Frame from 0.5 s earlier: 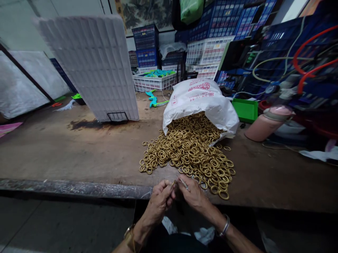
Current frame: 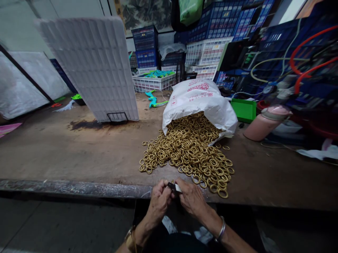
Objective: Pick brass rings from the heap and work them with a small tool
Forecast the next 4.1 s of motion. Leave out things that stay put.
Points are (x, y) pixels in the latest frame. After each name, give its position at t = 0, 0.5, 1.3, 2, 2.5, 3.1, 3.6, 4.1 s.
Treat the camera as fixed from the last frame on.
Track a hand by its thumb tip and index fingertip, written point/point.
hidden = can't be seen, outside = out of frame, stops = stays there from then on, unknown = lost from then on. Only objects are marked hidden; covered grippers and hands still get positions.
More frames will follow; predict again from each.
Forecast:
small knife with white handle: (175, 188) (182, 175) (182, 178) (179, 177) (178, 180) (173, 188) (176, 178) (178, 168)
left hand: (172, 183)/(171, 191) (171, 185)/(174, 192) (170, 181)/(170, 180) (170, 182)/(171, 188) (172, 186)/(173, 193) (171, 182)/(170, 188) (170, 190)/(171, 195) (164, 185)/(168, 189)
right hand: (184, 194)/(176, 189) (189, 179)/(184, 174) (174, 182)/(176, 187) (172, 180)/(175, 185) (174, 181)/(174, 186) (181, 194)/(174, 191) (183, 185)/(178, 180) (183, 171)/(182, 167)

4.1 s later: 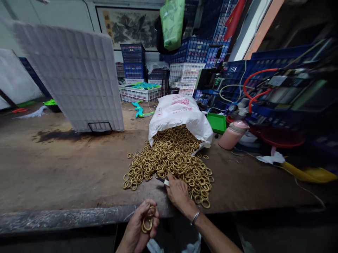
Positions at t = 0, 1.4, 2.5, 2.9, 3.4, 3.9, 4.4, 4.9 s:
small knife with white handle: (164, 181) (170, 188) (158, 169) (161, 173) (159, 190) (163, 185) (163, 186) (159, 195)
bunch of brass rings: (147, 222) hidden (145, 213) (144, 208) hidden hidden hidden hidden
left hand: (150, 202)/(154, 206) (158, 190)/(158, 198) (147, 195)/(151, 199) (148, 190)/(149, 196) (152, 187)/(151, 188) (153, 190)/(153, 195) (154, 192)/(154, 202) (153, 192)/(154, 202)
right hand: (169, 184)/(168, 180) (166, 188)/(165, 194) (163, 171)/(162, 169) (165, 176)/(160, 175) (159, 191)/(158, 195) (156, 185)/(157, 196) (157, 189)/(158, 195) (162, 199)/(158, 202)

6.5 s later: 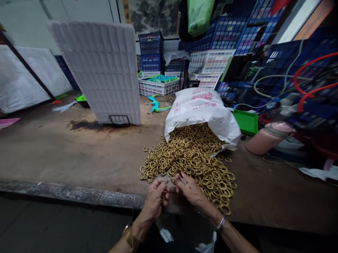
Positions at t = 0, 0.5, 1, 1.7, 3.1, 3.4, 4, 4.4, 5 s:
small knife with white handle: (183, 179) (179, 180) (180, 181) (178, 187) (172, 171) (175, 170) (180, 182) stops
bunch of brass rings: (162, 198) hidden hidden hidden (162, 206) (160, 204) hidden hidden hidden
brass ring: (174, 181) (172, 187) (170, 189) (171, 188) hidden hidden hidden hidden hidden
left hand: (167, 180)/(167, 183) (171, 186)/(170, 192) (170, 189)/(171, 189) (168, 188)/(168, 193) (166, 189)/(167, 196) (164, 188)/(167, 191) (171, 185)/(171, 188) (171, 186)/(170, 190) (169, 188)/(169, 194)
right hand: (176, 178)/(177, 186) (172, 182)/(174, 190) (172, 184)/(174, 188) (177, 188)/(175, 193) (178, 174)/(175, 172) (178, 172)/(177, 174) (173, 183)/(176, 195) (172, 182)/(174, 187) (174, 183)/(173, 188)

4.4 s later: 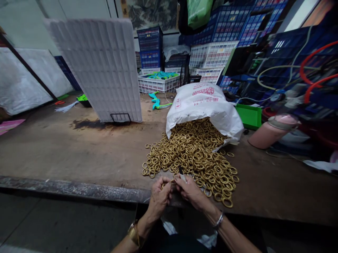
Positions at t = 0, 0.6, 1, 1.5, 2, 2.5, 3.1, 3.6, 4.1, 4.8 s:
small knife with white handle: (182, 174) (182, 176) (175, 186) (181, 175) (175, 173) (183, 174) (180, 179) (180, 176) (174, 185) (180, 173)
bunch of brass rings: hidden hidden hidden (168, 204) (162, 197) hidden hidden hidden hidden (164, 199)
brass ring: hidden hidden hidden hidden hidden (176, 181) (173, 182) (172, 184) (169, 184) hidden
left hand: (173, 181)/(172, 185) (171, 182)/(171, 189) (171, 182)/(171, 188) (173, 186)/(174, 193) (164, 183)/(168, 184) (170, 181)/(169, 177) (172, 184)/(175, 183) (171, 183)/(172, 190) (172, 182)/(171, 189) (168, 183)/(169, 190)
right hand: (174, 177)/(176, 182) (176, 177)/(175, 182) (181, 192)/(175, 191) (185, 180)/(182, 179) (179, 176)/(177, 175) (177, 180)/(177, 182) (175, 178)/(177, 184) (176, 177)/(175, 184) (182, 192)/(175, 188) (184, 176)/(182, 172)

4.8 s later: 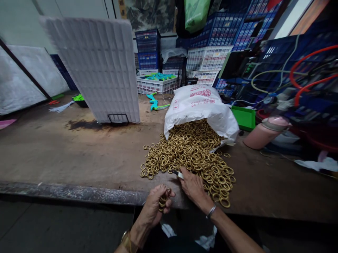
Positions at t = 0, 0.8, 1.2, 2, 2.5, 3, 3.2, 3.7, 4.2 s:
small knife with white handle: (178, 174) (177, 178) (176, 180) (172, 188) (182, 175) (178, 172) (182, 174) (182, 177) (178, 181)
left hand: (166, 185)/(168, 192) (165, 181)/(167, 185) (167, 183)/(170, 192) (168, 184)/(169, 192) (166, 184)/(169, 192) (164, 186)/(166, 187) (163, 185)/(165, 190) (170, 193)/(176, 187) (171, 187)/(171, 189)

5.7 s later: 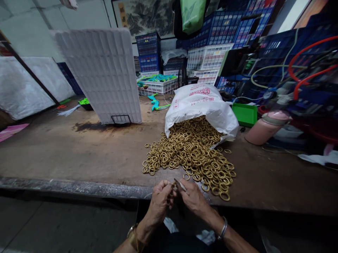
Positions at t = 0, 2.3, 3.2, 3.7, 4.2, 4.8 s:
small knife with white handle: (180, 185) (192, 183) (192, 182) (184, 191) (181, 183) (185, 173)
brass ring: hidden (185, 187) (183, 188) (181, 188) (181, 192) (173, 195)
left hand: (172, 182)/(173, 189) (185, 189)/(188, 186) (185, 188)/(186, 196) (181, 185)/(181, 191) (182, 192)/(181, 200) (172, 188)/(174, 192)
right hand: (179, 186)/(178, 192) (185, 185)/(187, 191) (185, 185)/(186, 190) (190, 196)/(184, 196) (189, 190)/(184, 188) (196, 175)/(191, 174)

